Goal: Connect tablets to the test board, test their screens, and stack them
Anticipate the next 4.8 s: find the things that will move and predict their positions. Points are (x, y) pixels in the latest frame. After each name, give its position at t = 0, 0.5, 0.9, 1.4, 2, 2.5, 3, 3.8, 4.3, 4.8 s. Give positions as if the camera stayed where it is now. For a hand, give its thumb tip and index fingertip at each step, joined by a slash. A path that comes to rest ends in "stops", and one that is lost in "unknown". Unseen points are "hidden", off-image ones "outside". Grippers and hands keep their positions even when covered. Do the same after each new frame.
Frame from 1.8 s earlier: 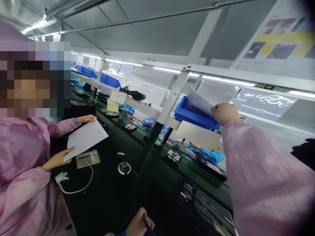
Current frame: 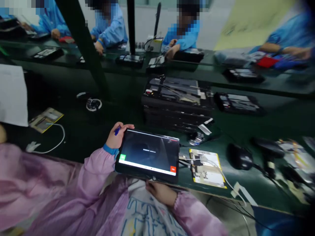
white USB cable: (224, 176) (224, 176) (224, 176) (224, 176) (224, 176) (224, 176) (224, 176) (224, 176) (220, 156) (223, 155)
left hand: (128, 128)/(121, 129) (130, 131)/(123, 131) (129, 130)/(123, 131) (130, 128)/(124, 129) (131, 127)/(125, 128) (131, 128)/(126, 129) (130, 129)/(125, 131) (130, 126)/(125, 128) (131, 126)/(126, 126) (134, 125)/(127, 125)
right hand: (147, 189)/(143, 190) (151, 198)/(144, 193) (126, 188)/(127, 164) (198, 151)/(193, 149) (190, 149)/(190, 148) (182, 161)/(180, 160) (183, 168)/(180, 166) (188, 156)/(183, 153) (189, 156)/(186, 155) (187, 159)/(183, 159)

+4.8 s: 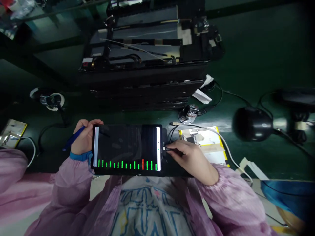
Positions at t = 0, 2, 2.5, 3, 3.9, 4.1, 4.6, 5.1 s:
blue pen: (74, 138) (75, 145) (80, 143) (85, 143) (83, 142) (83, 142) (77, 140) (76, 137)
black tablet screen: (128, 148) (118, 157) (122, 157) (127, 161) (128, 159) (127, 158) (126, 151) (127, 150)
tablet screen in black tray: hidden outside (140, 40) (135, 28) stops
white USB cable: (219, 136) (215, 131) stops
left hand: (95, 124)/(87, 126) (81, 129)/(82, 135) (85, 131)/(84, 135) (89, 132)/(87, 135) (89, 131)/(87, 134) (90, 130)/(88, 134) (91, 127)/(86, 130) (92, 125)/(86, 127)
right hand: (171, 149)/(166, 150) outside (204, 18)/(189, 21) (166, 157)/(169, 148) (166, 159)/(165, 157) (168, 152)/(170, 149) (187, 140)/(182, 139) (189, 148)/(194, 133)

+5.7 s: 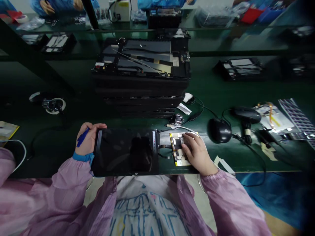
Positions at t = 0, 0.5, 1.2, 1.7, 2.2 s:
blue pen: (83, 136) (86, 139) (165, 175) (158, 161) (123, 141)
black tablet screen: (126, 152) (126, 152) (130, 143) (123, 144) (132, 153)
left hand: (98, 126)/(91, 128) (98, 126)/(93, 128) (164, 159)/(162, 158) (156, 150)/(155, 147) (128, 141)/(123, 134)
right hand: (183, 144)/(182, 134) (179, 153)/(173, 150) (179, 150)/(178, 150) (180, 151)/(175, 151) (179, 152)/(175, 153)

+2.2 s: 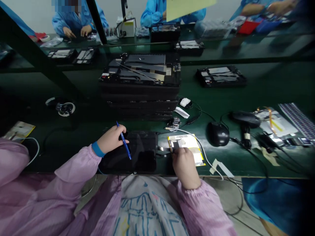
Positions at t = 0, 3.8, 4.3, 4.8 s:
blue pen: (124, 141) hidden hidden (83, 141)
black tablet screen: (132, 152) (143, 128) stops
tablet screen in black tray: (221, 76) (239, 40) (267, 74) (215, 33)
right hand: (177, 154)/(173, 154) (267, 53)/(252, 60) (310, 79)/(289, 83) (255, 45)/(257, 37)

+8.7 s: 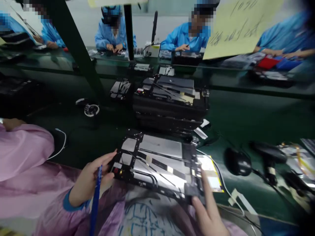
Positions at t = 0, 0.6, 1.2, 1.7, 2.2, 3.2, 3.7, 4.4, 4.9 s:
blue pen: (96, 199) (120, 169) (105, 171) (75, 220) (82, 169) (121, 164) (186, 178) (186, 175) (189, 174)
tablet screen in black tray: (157, 164) (146, 164) (138, 157) (152, 188) (144, 166) (147, 164) (168, 177) stops
left hand: (115, 173)/(117, 153) (121, 158)/(120, 154) (111, 152)/(104, 155) (110, 189)/(115, 192) (105, 153)/(104, 156) (123, 156)/(116, 157) (188, 169)/(187, 167) (189, 164)/(187, 163) (185, 161)/(189, 163)
right hand: (192, 193)/(200, 171) (159, 167)/(160, 156) (169, 176)/(157, 177) (184, 162)/(180, 168) (175, 171)/(170, 155) (187, 169)/(181, 163) (190, 187)/(192, 171) (191, 182)/(196, 165) (192, 182)/(199, 164)

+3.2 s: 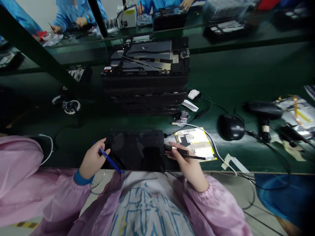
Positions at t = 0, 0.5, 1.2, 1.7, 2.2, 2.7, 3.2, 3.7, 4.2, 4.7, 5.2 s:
blue pen: (108, 158) (174, 157) (174, 153) (177, 152) (176, 153) (178, 153) (178, 152) (181, 154) stops
tablet screen in black tray: (135, 151) (157, 159) stops
left hand: (109, 149)/(103, 152) (175, 148)/(175, 146) (177, 142)/(174, 142) (173, 141)/(177, 141) (175, 141)/(176, 142) (172, 141)/(176, 142) (173, 141)/(177, 142) (177, 143)/(179, 142) (176, 140)/(178, 140) (175, 141)/(179, 142) (179, 141)/(180, 142)
right hand: (173, 148)/(169, 144) (180, 164)/(181, 148) (181, 159)/(184, 141) (181, 159)/(186, 140) (181, 159)/(184, 143) (182, 159)/(183, 144) (182, 158)/(183, 145) (181, 158)/(180, 144) (182, 158)/(184, 143) (182, 157)/(183, 143) (180, 158)/(181, 143)

